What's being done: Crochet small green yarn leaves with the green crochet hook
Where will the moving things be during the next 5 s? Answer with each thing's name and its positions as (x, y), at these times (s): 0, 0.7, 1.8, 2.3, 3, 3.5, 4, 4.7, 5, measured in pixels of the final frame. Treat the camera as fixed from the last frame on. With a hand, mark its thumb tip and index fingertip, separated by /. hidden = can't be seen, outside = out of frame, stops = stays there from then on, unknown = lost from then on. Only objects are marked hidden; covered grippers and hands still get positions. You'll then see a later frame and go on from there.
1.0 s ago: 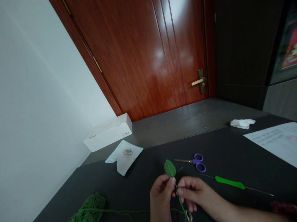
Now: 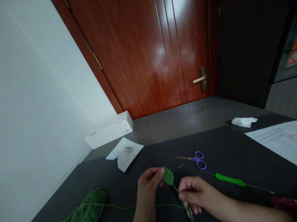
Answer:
green crocheted leaf: (168, 176) (168, 171) (178, 187) (186, 197) (187, 199) (190, 204) (193, 209) (190, 205) (181, 195)
left hand: (165, 169)/(163, 173) (159, 164)/(163, 167) (170, 188)/(178, 186) (174, 195)/(184, 201) (178, 196)/(186, 202) (181, 199)/(189, 204) (188, 206)/(193, 208) unknown
right hand: (175, 195)/(181, 198) (176, 190)/(182, 195) (187, 171)/(184, 167) (195, 188)/(181, 181) (194, 190)/(186, 189) (195, 193)/(186, 195) (196, 201)/(193, 205) (191, 186)/(184, 185) (185, 192)/(184, 194)

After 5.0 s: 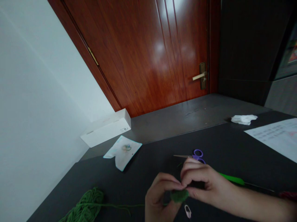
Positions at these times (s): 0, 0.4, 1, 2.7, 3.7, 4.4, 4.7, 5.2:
green crocheted leaf: (180, 195) (155, 168) (143, 166) (146, 174) (143, 172) (138, 169) (143, 170) (137, 166)
purple-handled scissors: (194, 156) (194, 156) (193, 159) (174, 188) hidden (176, 184) (177, 183) (183, 161)
left hand: (184, 193)/(183, 191) (164, 171)/(162, 171) (152, 166)/(148, 164) (156, 172)/(155, 169) (153, 169)/(152, 166) (149, 167)/(147, 164) (152, 168)/(150, 165) (147, 165)/(147, 162)
right hand: (184, 193)/(183, 195) (180, 188)/(181, 191) (196, 157)/(192, 158) (186, 175)/(170, 193) unknown

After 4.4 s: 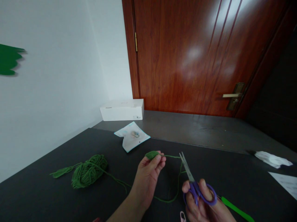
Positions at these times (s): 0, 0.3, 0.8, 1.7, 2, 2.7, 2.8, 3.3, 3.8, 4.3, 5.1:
green crocheted leaf: (152, 155) (155, 158) (150, 151) (154, 158) (156, 161) (151, 165) (151, 166) (151, 165) (152, 165) (156, 163) (172, 168)
purple-handled scissors: (194, 184) (194, 184) (202, 166) (213, 164) (215, 163) (214, 163) (214, 162) (214, 162) (213, 162) (210, 164) (210, 164)
left hand: (163, 157)/(160, 154) (165, 159)/(163, 156) (160, 155)/(159, 153) (156, 159)/(158, 157) (158, 163)/(159, 160) (148, 158)/(148, 153) (150, 159)/(150, 154) (152, 164)/(152, 157) (150, 161)/(149, 156) (158, 163)/(157, 158) (173, 177)/(171, 170)
right hand: (200, 180)/(186, 193) (198, 178)/(184, 192) (195, 165)/(190, 171) unknown

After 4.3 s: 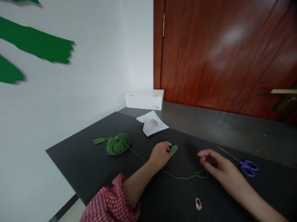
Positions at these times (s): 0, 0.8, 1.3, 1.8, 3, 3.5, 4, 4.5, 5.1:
green crocheted leaf: (174, 149) (192, 156) (193, 159) (190, 161) (193, 168) (192, 166) (193, 168) (194, 164) (192, 168)
left hand: (176, 149)/(175, 145) (193, 163)/(191, 157) (199, 168)/(193, 161) (195, 158)/(192, 158) (194, 161)/(194, 163) (194, 158)/(193, 160) (195, 161)/(194, 162) (193, 156)/(193, 159) (196, 161)/(194, 162)
right hand: (201, 160)/(199, 155) (204, 151)/(199, 158) (198, 154)/(197, 160) (195, 157)/(194, 162) (193, 161)/(199, 168) (195, 158)/(196, 165) (191, 161)/(197, 165) (195, 157)/(195, 162) (191, 161)/(197, 167)

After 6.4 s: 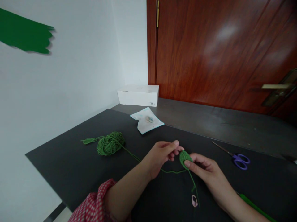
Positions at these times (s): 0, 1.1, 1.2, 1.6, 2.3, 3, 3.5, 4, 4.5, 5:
green crocheted leaf: (185, 159) (179, 150) (180, 150) (179, 152) (178, 152) (176, 150) (180, 143) (181, 142) (163, 131) (185, 143)
left hand: (181, 142)/(185, 152) (176, 140)/(178, 139) (177, 142)/(179, 140) (176, 144)/(179, 143) (174, 139)/(177, 142) (176, 143)/(175, 146) (174, 139)/(176, 143) (186, 152)/(184, 154) (171, 138)/(171, 136) (181, 149)/(180, 153)
right hand: (185, 162)/(187, 170) (183, 162)/(182, 166) (183, 162)/(182, 167) (183, 165)/(183, 169) (184, 163)/(184, 167) (184, 162)/(183, 164) (187, 156)/(185, 160) (185, 156)/(184, 159) (189, 155)/(185, 155) (197, 145)/(191, 149)

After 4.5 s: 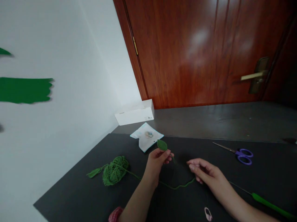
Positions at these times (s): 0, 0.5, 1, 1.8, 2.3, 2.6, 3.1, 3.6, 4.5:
green crocheted leaf: (162, 145) (184, 153) (192, 161) (193, 161) (191, 160) (192, 160) (193, 160) (195, 163) (182, 151)
left hand: (171, 151)/(171, 149) (181, 160)/(182, 164) (186, 167)/(188, 172) (188, 166)/(188, 171) (189, 165)/(188, 169) (188, 166)/(187, 166) (188, 166)/(187, 168) (188, 167)/(187, 168) (179, 159)/(178, 159)
right hand: (189, 165)/(187, 166) (195, 152)/(192, 157) (195, 154)/(197, 164) (197, 152)/(197, 162) (196, 153)/(193, 157) (195, 154)/(191, 156) (196, 169)/(192, 150) (193, 170)/(189, 155) (199, 152)/(194, 149)

